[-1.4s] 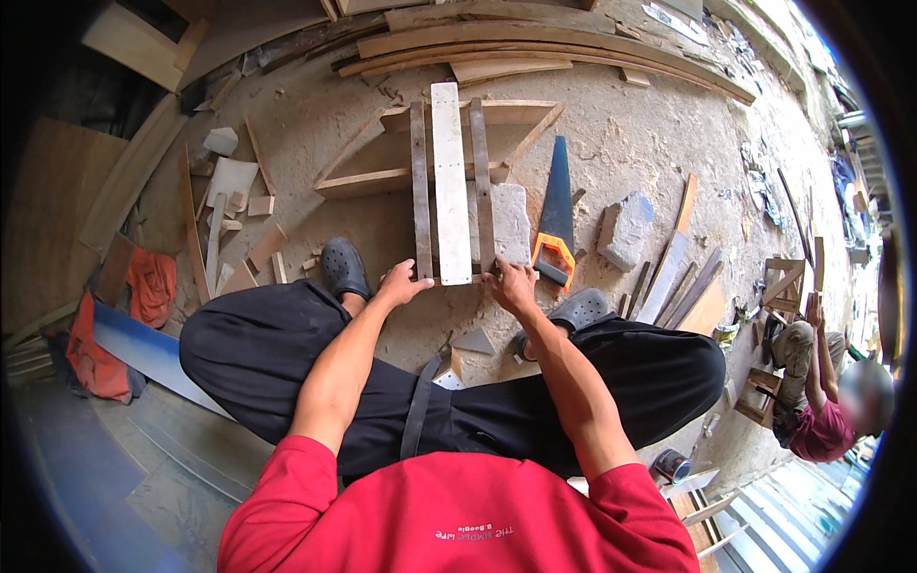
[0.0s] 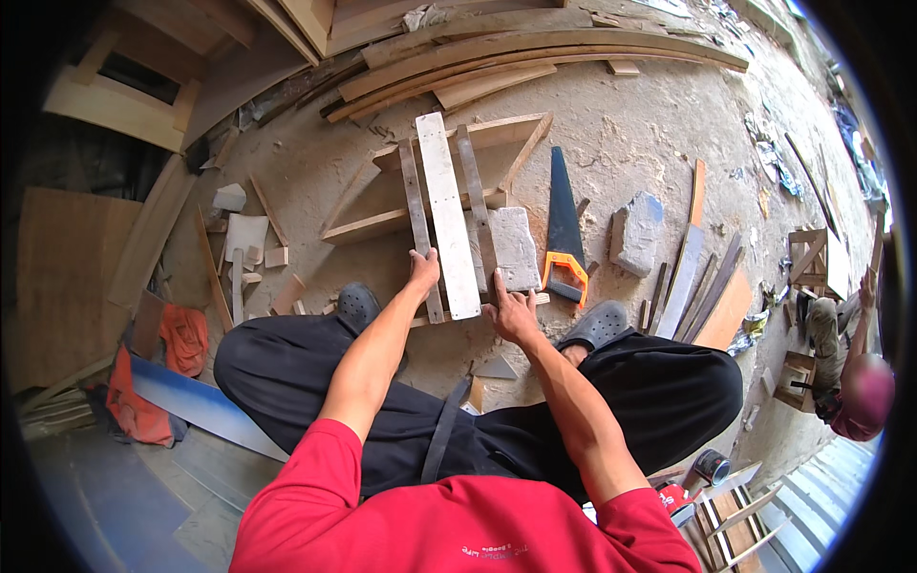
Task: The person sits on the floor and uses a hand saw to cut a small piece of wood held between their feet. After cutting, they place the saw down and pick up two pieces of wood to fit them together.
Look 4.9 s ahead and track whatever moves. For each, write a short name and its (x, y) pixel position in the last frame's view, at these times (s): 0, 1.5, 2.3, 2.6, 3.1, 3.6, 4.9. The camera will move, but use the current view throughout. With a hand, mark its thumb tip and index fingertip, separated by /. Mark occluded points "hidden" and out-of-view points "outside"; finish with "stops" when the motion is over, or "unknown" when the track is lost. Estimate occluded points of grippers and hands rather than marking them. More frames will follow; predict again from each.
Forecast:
left hand: (434, 247)/(409, 252) (439, 326)/(428, 281) (437, 323)/(432, 281) (437, 326)/(432, 284) (437, 327)/(432, 286) (436, 327)/(432, 287) (447, 302)/(427, 290)
right hand: (487, 310)/(501, 272) (503, 312)/(495, 283) (506, 307)/(497, 283) (506, 307)/(496, 283) (506, 307)/(497, 283) (505, 309)/(497, 283) (493, 309)/(499, 280)

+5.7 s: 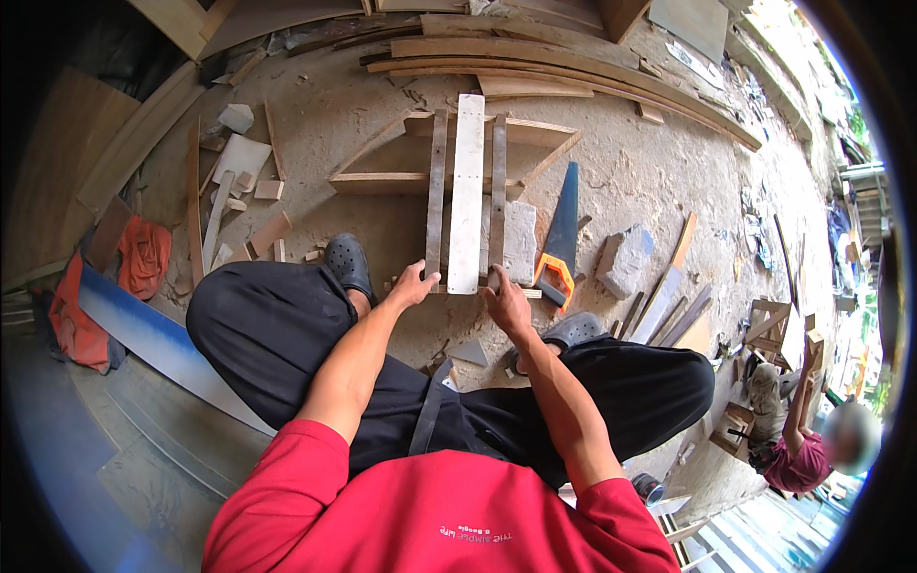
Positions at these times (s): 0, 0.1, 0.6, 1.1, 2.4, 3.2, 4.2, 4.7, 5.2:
wooden frame with three slats: (467, 193) (466, 193) (467, 192) (467, 190) (461, 187) (453, 174) (372, 145) (365, 151) (364, 150)
left hand: (439, 275)/(422, 261) (438, 275)/(420, 261) (442, 275)/(422, 260) (443, 272)/(421, 251) (473, 231)/(441, 192) (462, 215)/(427, 175) (369, 181)/(353, 140) (376, 185)/(354, 164) (406, 228)/(402, 223)
right hand: (486, 291)/(498, 265) (485, 290)/(498, 265) (486, 293)/(498, 268) (496, 289)/(501, 260) (507, 301)/(518, 282) (493, 292)/(501, 290) (467, 287)/(471, 273) (472, 289)/(477, 275) (472, 297)/(478, 280)

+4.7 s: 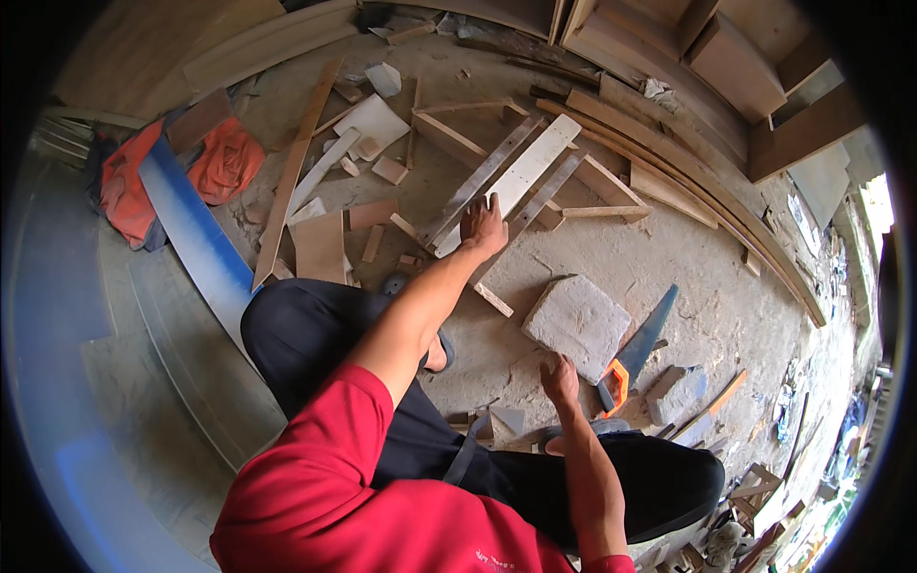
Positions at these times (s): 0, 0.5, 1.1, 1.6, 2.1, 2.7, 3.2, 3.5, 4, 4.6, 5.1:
wooden frame with three slats: (509, 186) (545, 161) stops
left hand: (504, 225)/(492, 193) (519, 287)/(517, 278) (586, 315)/(576, 313) (574, 334)/(564, 331) (588, 363)/(581, 355) (568, 358)/(562, 351) (600, 400)/(597, 395) (619, 416)/(609, 416) (598, 424)/(589, 417) (573, 412)/(572, 403) (570, 412)/(569, 404)
right hand: (543, 363)/(553, 351) (539, 369)/(551, 356) (559, 392)/(568, 381) (552, 405)/(562, 397) (552, 414)/(561, 410) (549, 390)/(558, 382) (552, 413)/(561, 409) (555, 444)/(558, 445) (549, 461)/(546, 462) (580, 477)/(588, 484) (581, 476)/(590, 483)

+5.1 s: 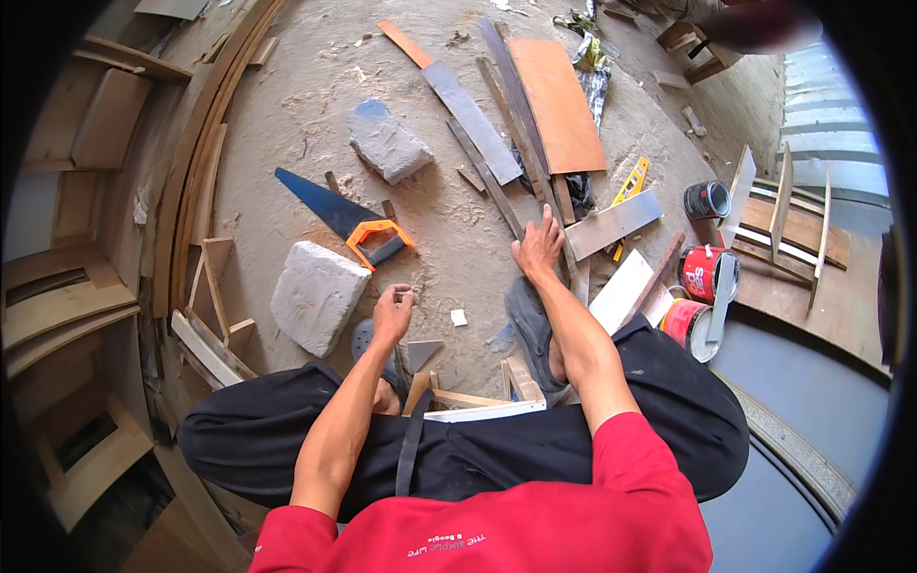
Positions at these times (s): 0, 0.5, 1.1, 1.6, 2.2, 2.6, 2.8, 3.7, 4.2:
long dark wooden strip: (530, 158) (530, 158) (519, 159) (520, 161) (518, 162) (510, 183) (513, 190) (438, 201) (416, 172)
left hand: (410, 294)/(406, 289) (411, 299)/(409, 295) (414, 302)/(410, 298) (411, 305)/(409, 302) (415, 298)/(411, 295) (426, 291)/(422, 287) (433, 289)/(429, 285) (418, 191)/(452, 202) (389, 192)/(434, 211)
right hand: (518, 243)/(531, 226) (529, 235)/(535, 222) (531, 232)/(546, 221) (529, 222)/(545, 208) (528, 223)/(545, 211) (507, 221)/(509, 220) (515, 229)/(504, 224) (451, 274)/(462, 274) (442, 294)/(464, 278)

